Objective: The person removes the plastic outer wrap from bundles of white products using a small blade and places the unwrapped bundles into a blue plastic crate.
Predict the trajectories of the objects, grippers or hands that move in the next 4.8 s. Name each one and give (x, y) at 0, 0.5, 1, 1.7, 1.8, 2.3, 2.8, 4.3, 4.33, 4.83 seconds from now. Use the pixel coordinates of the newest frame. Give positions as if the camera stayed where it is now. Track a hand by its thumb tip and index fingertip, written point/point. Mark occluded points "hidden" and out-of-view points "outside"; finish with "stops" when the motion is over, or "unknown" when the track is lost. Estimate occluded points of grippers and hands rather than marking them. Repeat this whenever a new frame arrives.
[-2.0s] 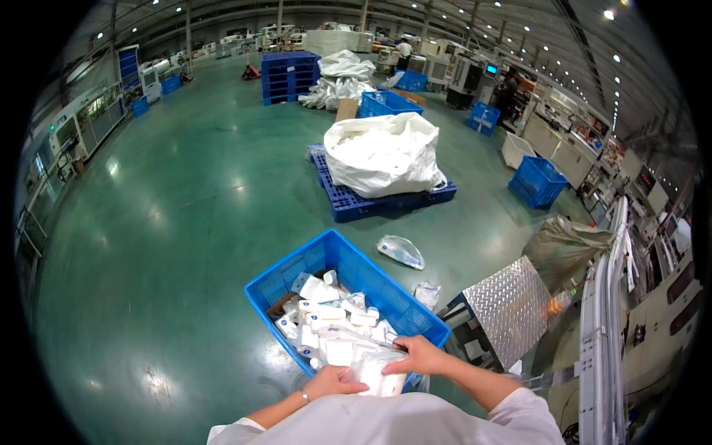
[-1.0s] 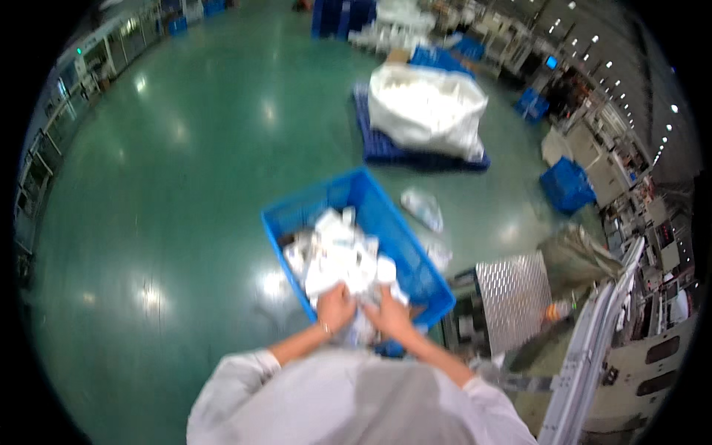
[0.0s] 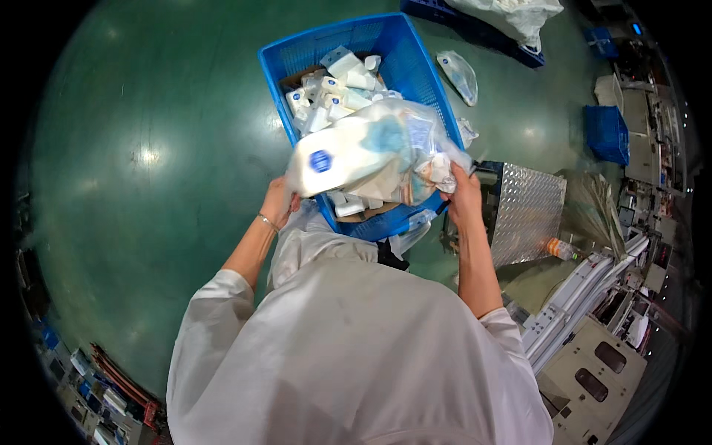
small black-handled knife: (472, 170) (427, 201) (462, 193) (479, 153) (480, 154) (477, 151) hidden (529, 138) (534, 135) (505, 145)
printed plastic pack of tissue rolls: (373, 154) (356, 161) (443, 121) (470, 109) stops
printed plastic pack of tissue rolls: hidden hidden hidden (326, 138) (327, 141) (339, 147) (390, 156) (401, 119) (401, 118) (380, 115)
left hand: (294, 173)/(303, 183) (326, 106)/(338, 133) (407, 35)/(434, 56) (302, 125)/(286, 125) (300, 122)/(286, 122) (307, 119)/(300, 130) (385, 169)/(364, 182) (352, 98)/(378, 101) (353, 98)/(378, 101) (330, 99)/(358, 98)
right hand: (455, 162)/(450, 161) (429, 180)/(423, 181) (470, 167)/(467, 168) (474, 149)/(474, 156) (476, 149)/(474, 156) (475, 147)/(473, 152) (440, 137)/(434, 140) (523, 154)/(501, 150) (527, 145)/(503, 145) (434, 146)/(435, 168)

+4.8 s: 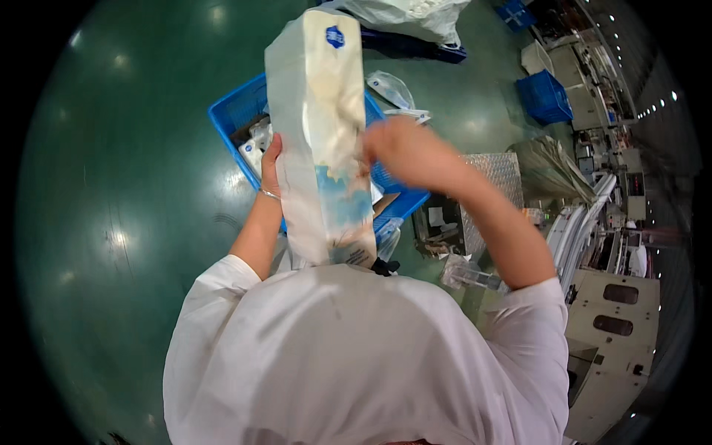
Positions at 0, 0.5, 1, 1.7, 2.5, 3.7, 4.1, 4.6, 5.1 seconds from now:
small black-handled knife: (426, 121) (404, 140) (380, 147) (411, 129) (420, 213) (362, 233) (394, 151) (379, 168) (362, 152)
printed plastic pack of tissue rolls: (323, 139) (303, 145) (321, 146) (382, 193) (364, 233) (345, 231) (360, 199) (361, 169) (337, 196)
left hand: (277, 136)/(299, 129) (248, 142)/(278, 126) (273, 146)/(299, 133) (396, 193)/(378, 178) (348, 227)/(325, 226) (326, 263)/(320, 224) (353, 242)/(334, 195) (346, 201)/(329, 190) (329, 159)/(323, 164)
right hand: (369, 142)/(376, 161) (390, 173)/(394, 146) (383, 170)/(380, 138) (419, 157)/(407, 147) (414, 224)/(409, 221) (362, 259)/(375, 217) (366, 181)/(376, 175) (382, 207)/(394, 161) (356, 168)/(363, 155)

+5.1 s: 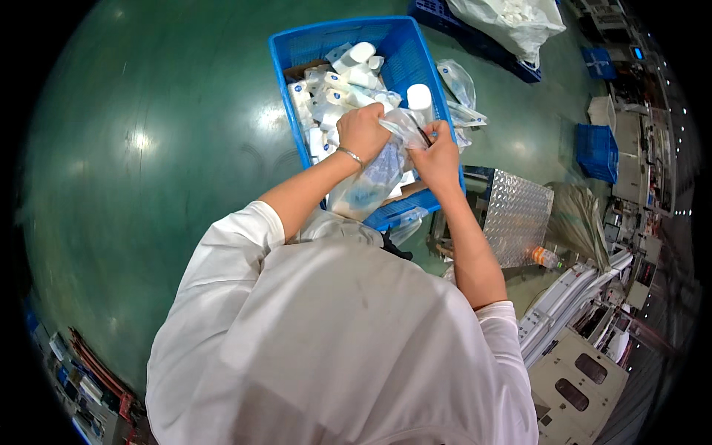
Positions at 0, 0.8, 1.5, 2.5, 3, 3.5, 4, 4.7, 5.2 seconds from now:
small black-handled knife: (423, 133) (555, 176) (460, 170) (455, 146) (453, 135) (495, 180) (457, 168) (460, 173) (463, 171)
printed plastic pack of tissue rolls: (378, 167) (435, 159) (373, 143) (384, 84) (361, 66) (475, 118) (456, 142) stops
printed plastic pack of tissue rolls: hidden hidden hidden hidden hidden (401, 176) (401, 176) (392, 180) (384, 185)
left hand: (387, 127)/(380, 130) (329, 138)/(353, 152) (305, 96)/(312, 114) outside outside (405, 56)/(394, 59) (400, 160)/(395, 154) (408, 176)/(409, 169) (410, 192)/(411, 191)
right hand: (411, 147)/(422, 137) (532, 163)/(510, 144) (448, 170)/(446, 169) (445, 132)/(442, 131) (441, 138)/(435, 141) (504, 170)/(497, 170) (456, 166)/(454, 172) stops

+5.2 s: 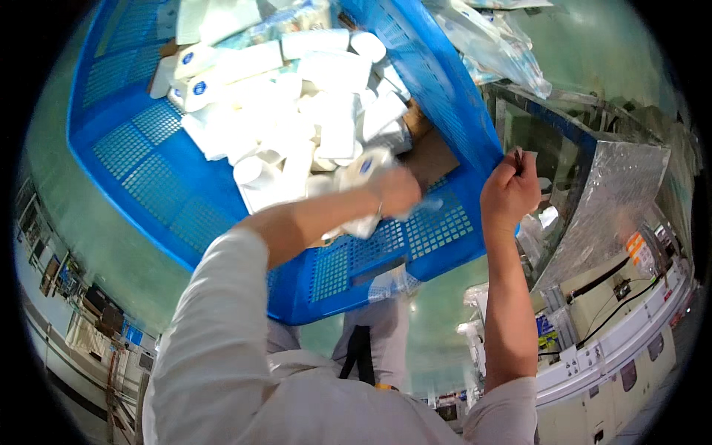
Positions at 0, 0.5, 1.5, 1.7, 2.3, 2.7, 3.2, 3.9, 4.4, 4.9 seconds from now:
small black-handled knife: (518, 162) (560, 183) hidden hidden hidden hidden hidden hidden hidden hidden
printed plastic pack of tissue rolls: (365, 178) (325, 359) hidden hidden hidden hidden hidden hidden hidden outside
left hand: (407, 194)/(412, 190) outside unknown
right hand: (511, 151)/(506, 161) (542, 176)/(526, 168) unknown

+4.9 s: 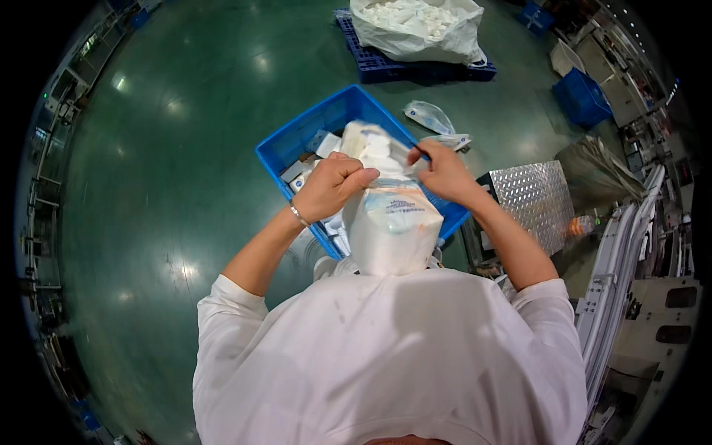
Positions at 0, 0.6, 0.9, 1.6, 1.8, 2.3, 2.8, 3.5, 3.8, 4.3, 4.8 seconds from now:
small black-handled knife: (418, 149) (386, 186) (469, 186) (395, 180) (422, 186) (441, 195) (391, 210) (376, 186) (373, 162) (421, 161) (454, 161)
printed plastic pack of tissue rolls: (384, 200) (361, 191) (389, 181) (378, 204) (371, 193) (385, 198) (368, 216) (366, 201) (357, 201) (391, 116) (362, 159)
left hand: (371, 175)/(355, 189) (363, 199)/(347, 203) (356, 204)/(341, 209) (380, 214)/(373, 214) (370, 231)/(350, 237) (380, 222)/(357, 217) (363, 194)/(353, 201) (353, 192)/(343, 187) (325, 178)/(321, 170) (321, 185)/(345, 191) (276, 155)/(290, 158)
right hand: (418, 170)/(411, 160) (380, 199)/(397, 199) (444, 189)/(456, 204) (390, 196)/(410, 198) (409, 199)/(422, 209) (427, 228)/(435, 205) (388, 236)/(404, 203) (374, 198)/(381, 193) (361, 176)/(362, 167) (415, 42)/(386, 34) (442, 148)/(439, 151)

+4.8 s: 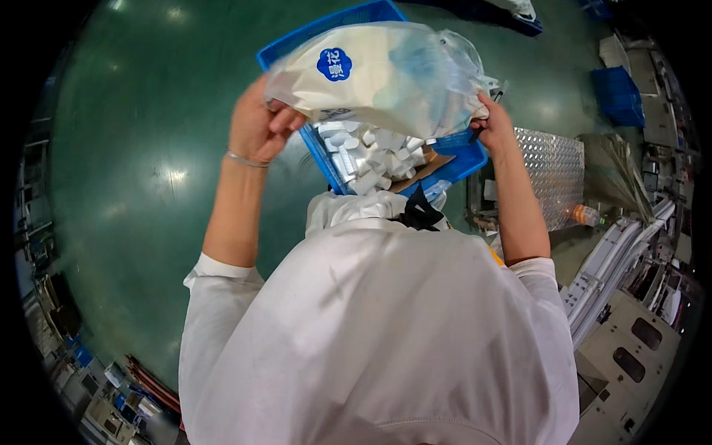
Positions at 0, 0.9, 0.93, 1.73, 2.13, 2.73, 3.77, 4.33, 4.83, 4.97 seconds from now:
small black-handled knife: (489, 111) (505, 119) (497, 113) (469, 94) (469, 94) (459, 91) hidden (425, 85) outside outside
printed plastic pack of tissue rolls: (378, 78) (524, 116) (522, 117) (490, 97) stops
printed plastic pack of tissue rolls: hidden hidden hidden (348, 109) (346, 109) (365, 108) (375, 165) (364, 84) hidden hidden
left hand: (275, 68)/(293, 74) (331, 90)/(328, 95) (328, 93)/(324, 97) (335, 112)/(323, 97) (337, 112)/(327, 96) (347, 121)/(347, 106) (335, 97)/(324, 39) unknown
right hand: (479, 93)/(475, 95) (498, 114)/(491, 118) (490, 108)/(485, 113) (464, 90)/(466, 99) (463, 90)/(465, 99) (457, 92)/(460, 97) (399, 154)/(388, 164) (398, 89)/(387, 97) outside outside

